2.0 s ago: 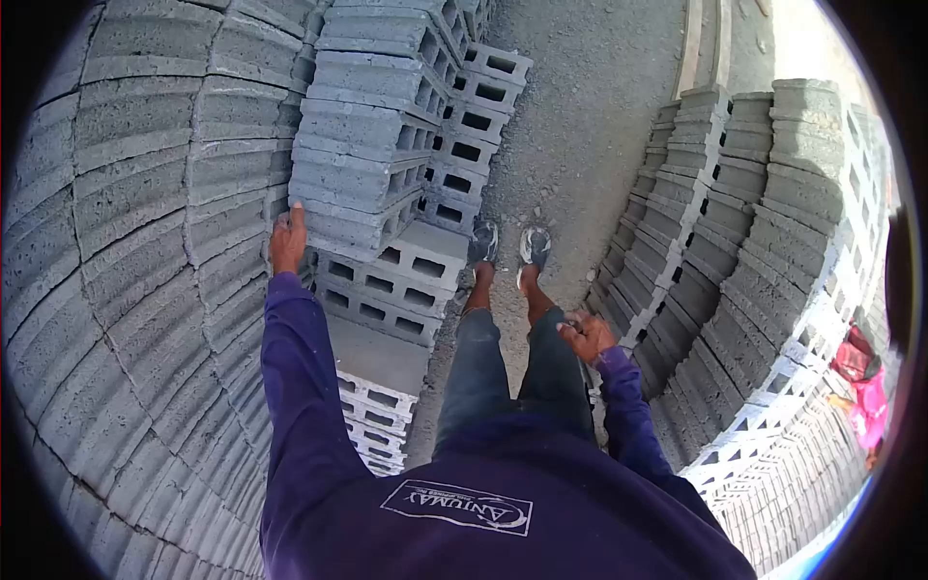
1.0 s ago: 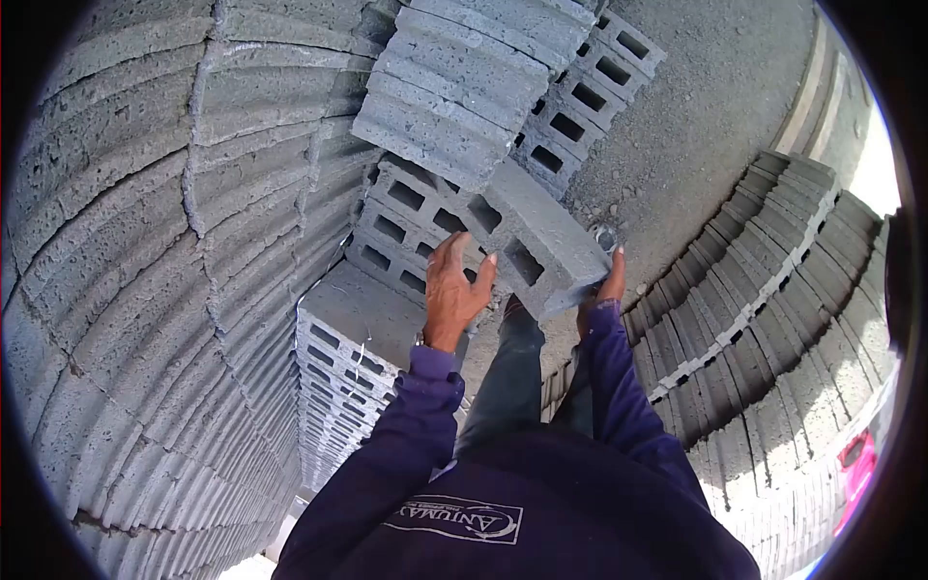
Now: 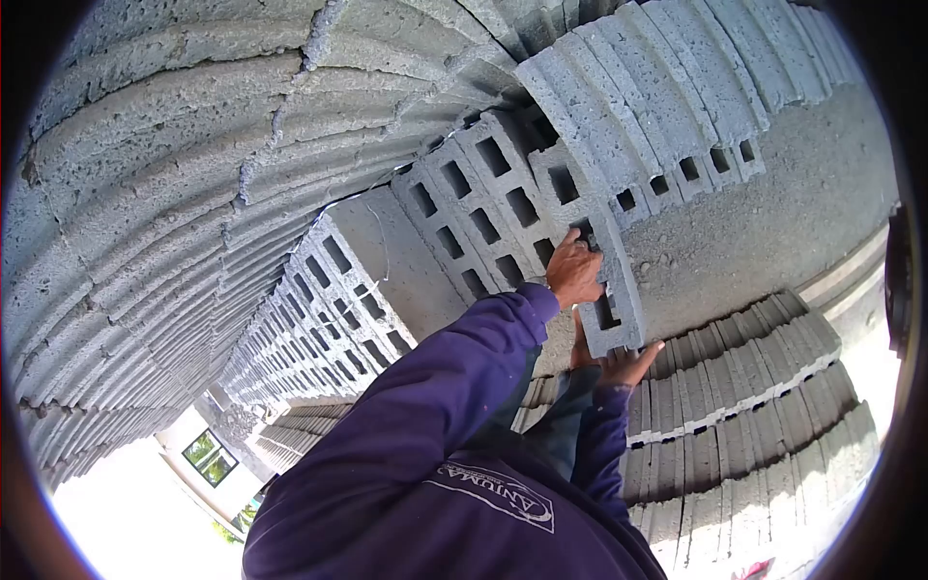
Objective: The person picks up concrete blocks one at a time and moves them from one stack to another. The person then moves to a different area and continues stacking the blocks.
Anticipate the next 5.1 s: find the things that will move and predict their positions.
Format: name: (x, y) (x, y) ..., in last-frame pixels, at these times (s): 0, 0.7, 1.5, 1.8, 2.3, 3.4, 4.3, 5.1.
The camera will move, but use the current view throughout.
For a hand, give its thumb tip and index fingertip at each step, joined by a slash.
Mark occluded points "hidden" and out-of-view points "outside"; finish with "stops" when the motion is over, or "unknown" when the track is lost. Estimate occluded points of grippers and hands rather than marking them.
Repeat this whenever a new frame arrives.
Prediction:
gray hollow concrete block: (587, 254) (573, 208) (568, 189) stops
gray hollow concrete block: (580, 123) (580, 123) (580, 123) (576, 119) (623, 193) (635, 223) (602, 171) (609, 185)
left hand: (599, 287)/(588, 268) (596, 246)/(583, 224) (551, 114)/(540, 91) (581, 66)/(541, 48) (639, 165)/(597, 115) (658, 270)/(643, 254) (639, 205)/(628, 188) (635, 211)/(621, 195)
right hand: (653, 340)/(628, 337) (609, 272)/(602, 293) (620, 274)/(615, 279) (645, 302)/(634, 303) (692, 270)/(670, 259) (666, 292)/(676, 303) (635, 244)/(643, 263) (639, 240)/(639, 257)

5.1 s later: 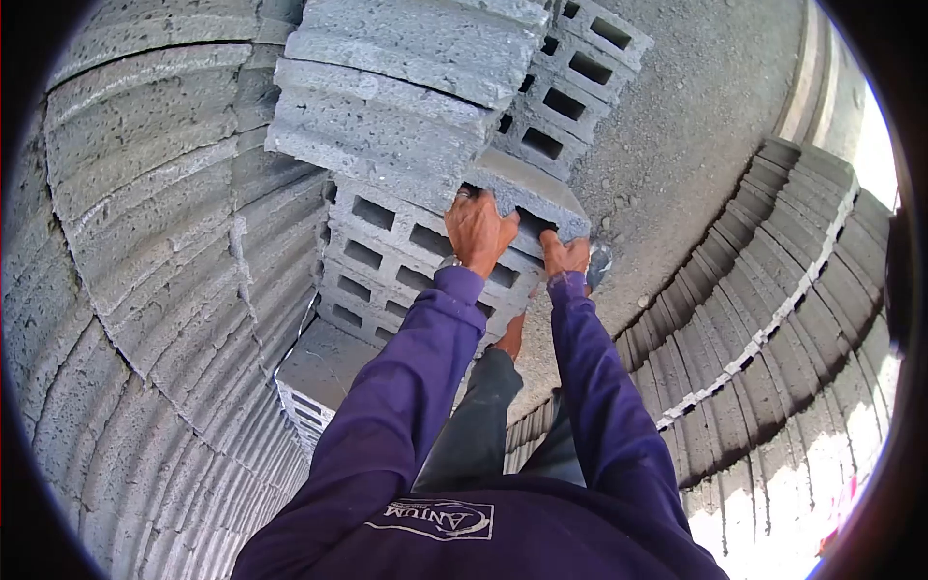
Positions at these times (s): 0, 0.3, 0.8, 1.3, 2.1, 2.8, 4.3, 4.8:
gray hollow concrete block: (486, 197) (484, 198) (454, 193) stops
gray hollow concrete block: (377, 133) (377, 133) (377, 133) (387, 114) (540, 169) (566, 175) (477, 131) (477, 131)
gray hollow concrete block: (413, 46) (413, 46) (413, 46) (413, 46) (413, 46) (413, 46) (424, 32) (547, 101)
left hand: (516, 216)/(490, 209) (503, 222)/(479, 214) (311, 195)/(296, 184) (287, 127)/(265, 121) (530, 160)/(483, 119) (521, 152)/(489, 132) (309, 121)/(321, 114) (500, 59)/(461, 53)
right hand: (549, 233)/(564, 247) (538, 242)/(556, 246) (589, 255)/(593, 248) (568, 278)/(564, 261) (701, 209)/(671, 214) (680, 205)/(650, 208) (468, 45)/(553, 49) (691, 172)/(682, 153)

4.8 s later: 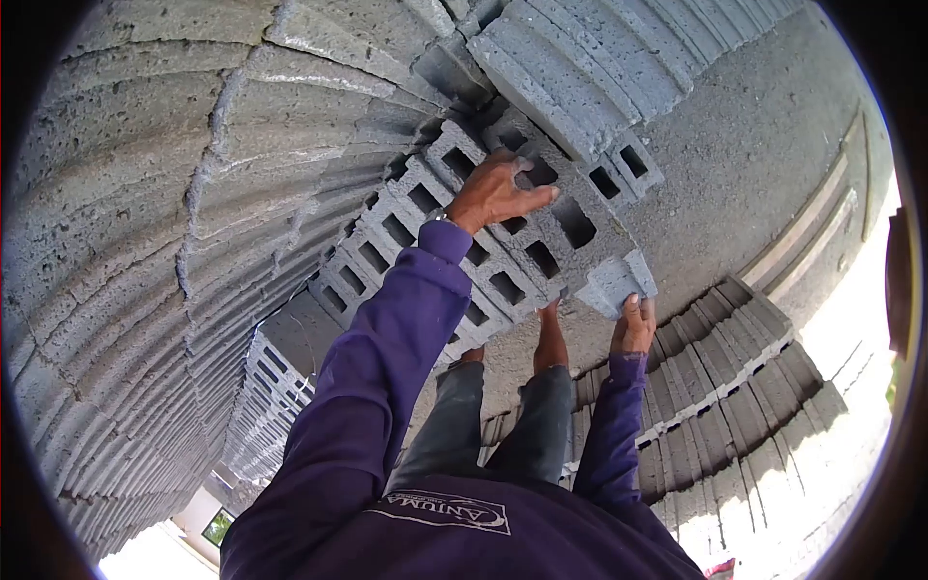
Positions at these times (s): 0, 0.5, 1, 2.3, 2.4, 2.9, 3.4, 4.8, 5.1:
gray hollow concrete block: (563, 215) (585, 233) (553, 207) (541, 174) stops
gray hollow concrete block: (551, 80) (551, 80) (551, 80) (561, 80) (563, 78) (600, 180) (607, 191) (583, 164) (577, 155)
left hand: (548, 188)/(525, 163) (569, 199)/(546, 176) (544, 176)/(525, 165) (532, 53)/(477, 29) (531, 51)/(479, 26) (596, 198)/(574, 171) (628, 204)/(603, 175) (623, 196)/(610, 181) (614, 181)/(597, 161)
right hand: (636, 296)/(638, 279) (677, 305)/(651, 293) (633, 255)/(614, 247) (640, 158)/(629, 158) (621, 132)/(626, 137) (703, 238)/(672, 237) (707, 259)/(680, 255) (629, 232)/(637, 255) (622, 211)/(629, 236)

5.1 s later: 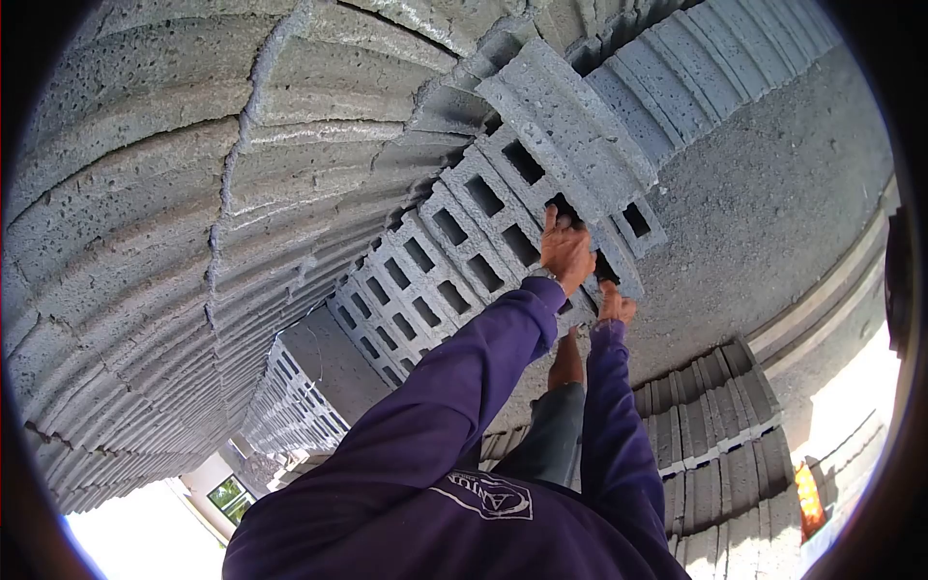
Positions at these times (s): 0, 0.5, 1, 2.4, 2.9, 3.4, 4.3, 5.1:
gray hollow concrete block: (568, 128) (568, 128) (596, 143) (636, 245) (610, 195) (613, 185) stops
left hand: (591, 253)/(578, 231) (477, 94)/(478, 118) (516, 88)/(497, 98) (633, 218)/(614, 194) (605, 167)/(586, 148) stops
right hand: (604, 278)/(612, 302) (656, 292)/(657, 297) (672, 222)/(663, 213) (707, 313)/(691, 305) (685, 257)/(662, 245) (652, 250)/(663, 265) stops

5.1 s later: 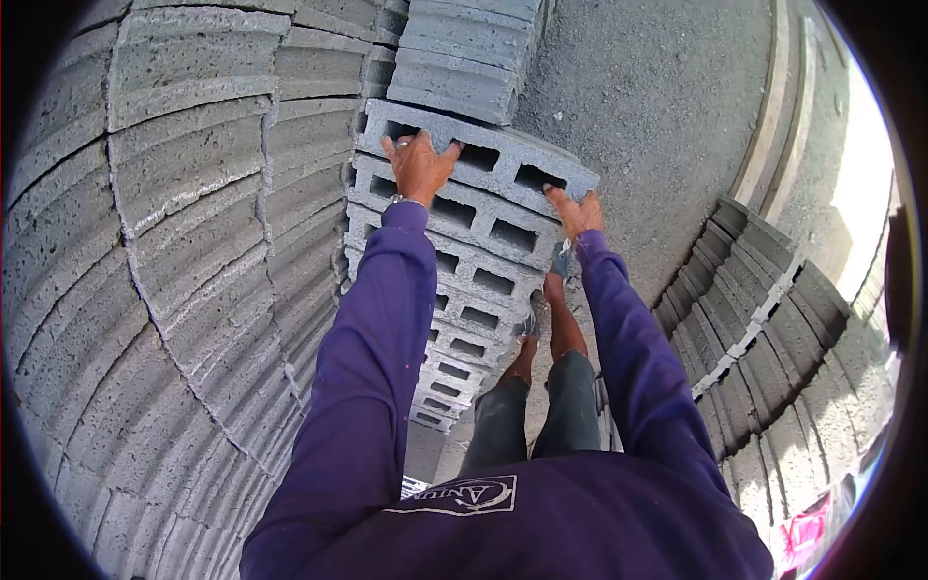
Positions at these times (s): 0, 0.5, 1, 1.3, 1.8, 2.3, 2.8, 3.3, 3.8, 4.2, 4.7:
gray hollow concrete block: (452, 87) (452, 87) (452, 87) (452, 87) (452, 87) (456, 89) (452, 98) (546, 106) (536, 108) (555, 107) (565, 106)
left hand: (456, 149)/(429, 141) (438, 279)/(425, 266) (450, 437)/(443, 436) (494, 383)/(493, 380) (560, 358)/(551, 351) (409, 51)/(387, 60) (429, 41)/(391, 66) (540, 93)/(513, 92) (528, 96)/(501, 89) (560, 118)/(534, 108) (575, 121)/(545, 122)
right hand: (551, 188)/(576, 186) (576, 294)/(603, 280) (630, 425)/(626, 421) (678, 392)/(673, 382) (709, 377)/(700, 370) (716, 262)/(704, 267) (661, 173)/(650, 179) (614, 108)/(602, 128) (628, 108)/(615, 124) (637, 111)/(628, 132) (644, 112)/(627, 126)

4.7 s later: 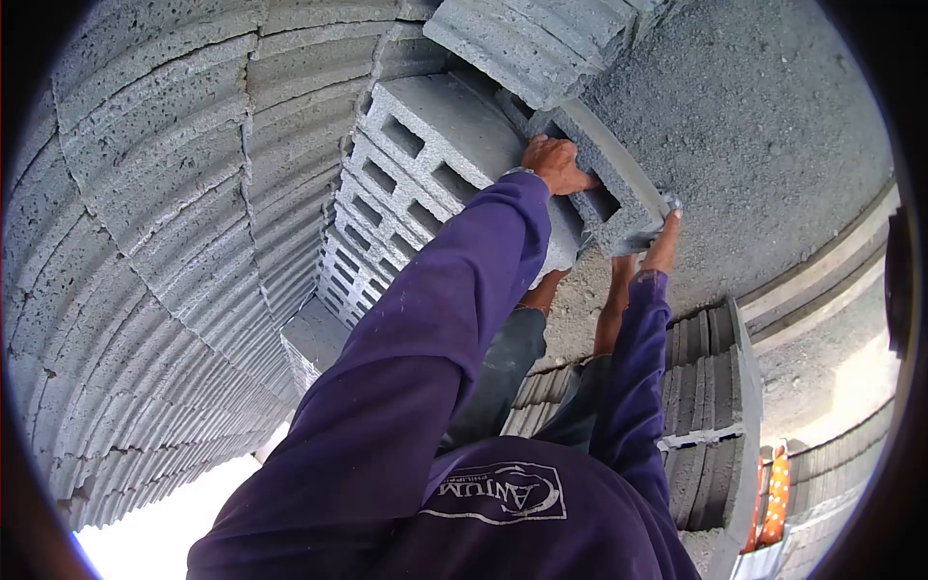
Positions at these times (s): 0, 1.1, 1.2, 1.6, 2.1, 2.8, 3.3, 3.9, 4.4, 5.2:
gray hollow concrete block: (584, 171) (562, 138) (566, 137) (536, 114) stops
gray hollow concrete block: (505, 51) (505, 51) (505, 51) (505, 51) (510, 49) (622, 155) (621, 145) (583, 104) (568, 87) (568, 87)
gray hollow concrete block: (548, 17) (548, 17) (548, 17) (548, 17) (548, 17) (548, 17) (548, 17) (548, 17) (548, 17) (632, 71)
left hand: (595, 183)/(567, 163) (572, 142)/(550, 126) (573, 147)/(550, 130) (538, 118)/(519, 114) outside (631, 157)/(611, 110) (644, 159)/(620, 140) (608, 111)/(590, 99) (533, 49)/(515, 44) (645, 70)/(624, 45)
right hand: (679, 210)/(660, 203) (638, 164)/(617, 161) (649, 170)/(618, 171) (660, 175)/(643, 180) (649, 169)/(631, 172) (717, 197)/(694, 188) (720, 203)/(695, 188) (685, 167)/(661, 170) (708, 186)/(690, 188) (750, 144)/(722, 134)

